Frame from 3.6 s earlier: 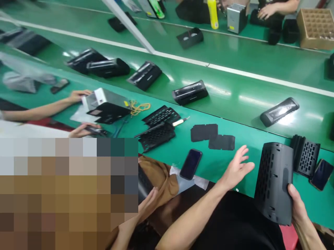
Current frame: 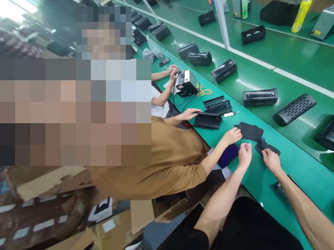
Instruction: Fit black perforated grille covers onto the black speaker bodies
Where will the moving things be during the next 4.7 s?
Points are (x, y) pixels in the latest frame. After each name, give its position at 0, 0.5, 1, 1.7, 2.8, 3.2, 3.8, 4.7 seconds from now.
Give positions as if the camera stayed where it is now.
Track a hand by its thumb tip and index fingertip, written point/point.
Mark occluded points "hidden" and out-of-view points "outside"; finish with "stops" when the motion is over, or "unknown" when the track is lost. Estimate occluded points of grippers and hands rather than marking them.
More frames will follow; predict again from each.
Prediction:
black perforated grille cover: (282, 191) (282, 191) (282, 191) (297, 204) (322, 222) (320, 220) (316, 215) (317, 213)
black mesh fabric sheet: (267, 148) (265, 152) (280, 192) (294, 204) (315, 217) (313, 215) (310, 211) (310, 210)
left hand: (250, 145)/(250, 146) (265, 147)/(260, 152) (275, 171)/(270, 177) (284, 184)/(285, 182) (285, 191)/(293, 176) (285, 187)/(289, 172) (286, 185)/(288, 174) (285, 184)/(288, 173)
right hand: (260, 154)/(263, 153) (264, 154)/(265, 154) (278, 197)/(277, 197) (308, 208)/(311, 212) outside outside (333, 225)/outside (333, 223)/(333, 221)

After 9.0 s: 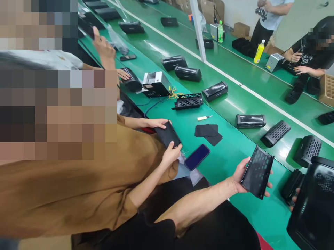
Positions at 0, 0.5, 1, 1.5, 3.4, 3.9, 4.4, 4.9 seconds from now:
black speaker body: hidden (288, 206) (274, 200) (274, 200) (281, 202) (292, 200) (284, 180) (276, 175)
black perforated grille cover: hidden (247, 175) (245, 182) (244, 188) (254, 179) (256, 175) (264, 171) (261, 170)
black mesh fabric sheet: hidden (247, 175) (245, 182) (244, 188) (254, 179) (256, 175) (264, 171) hidden

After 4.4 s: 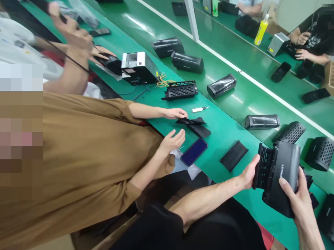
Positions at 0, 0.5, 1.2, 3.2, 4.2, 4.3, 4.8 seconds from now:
black speaker body: (282, 177) (276, 172) (278, 173) (298, 172) (282, 181) (273, 184) (261, 191)
black perforated grille cover: (262, 167) (262, 168) hidden hidden hidden hidden (261, 191)
left hand: (257, 154)/(272, 166) (262, 155)/(268, 151) (269, 158)/(277, 155) (288, 158)/(290, 140) (275, 174)/(270, 150) (270, 166)/(263, 151) (259, 172)/(254, 163)
right hand: (280, 175)/(296, 167) (270, 170)/(294, 160) (271, 172)/(296, 159) (303, 192)/outside (302, 196)/(304, 181) (302, 194)/(299, 182) (282, 195)/(274, 192)

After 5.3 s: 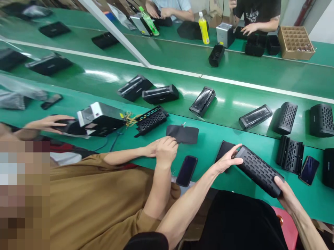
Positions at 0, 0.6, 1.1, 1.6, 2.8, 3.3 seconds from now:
black speaker body: (259, 170) (234, 105) (238, 101) (241, 101) stops
black perforated grille cover: (259, 170) (234, 105) (238, 101) (241, 101) stops
black perforated grille cover: (224, 151) (224, 151) (224, 151) hidden (244, 161) (246, 162)
left hand: (243, 162)/(242, 145) (211, 134)/(219, 135) unknown
right hand: (274, 177)/(269, 174) (237, 111)/(234, 114) (234, 111)/(236, 112) unknown

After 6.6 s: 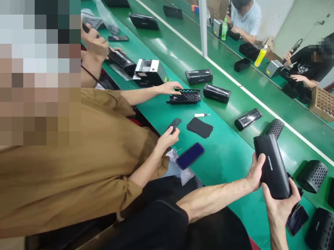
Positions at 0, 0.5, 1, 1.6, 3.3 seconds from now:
black speaker body: (272, 167) (284, 185) (294, 183) (272, 187) (252, 195)
left hand: (261, 154)/(264, 152) (264, 167)/(277, 142) (261, 163)/(267, 154) (256, 178)/(257, 154) (174, 142)/(182, 148)
right hand: (266, 185)/(293, 179) (289, 210)/(307, 193) (273, 196)/(286, 179) (283, 209)/(298, 188) (268, 206)/(266, 200)

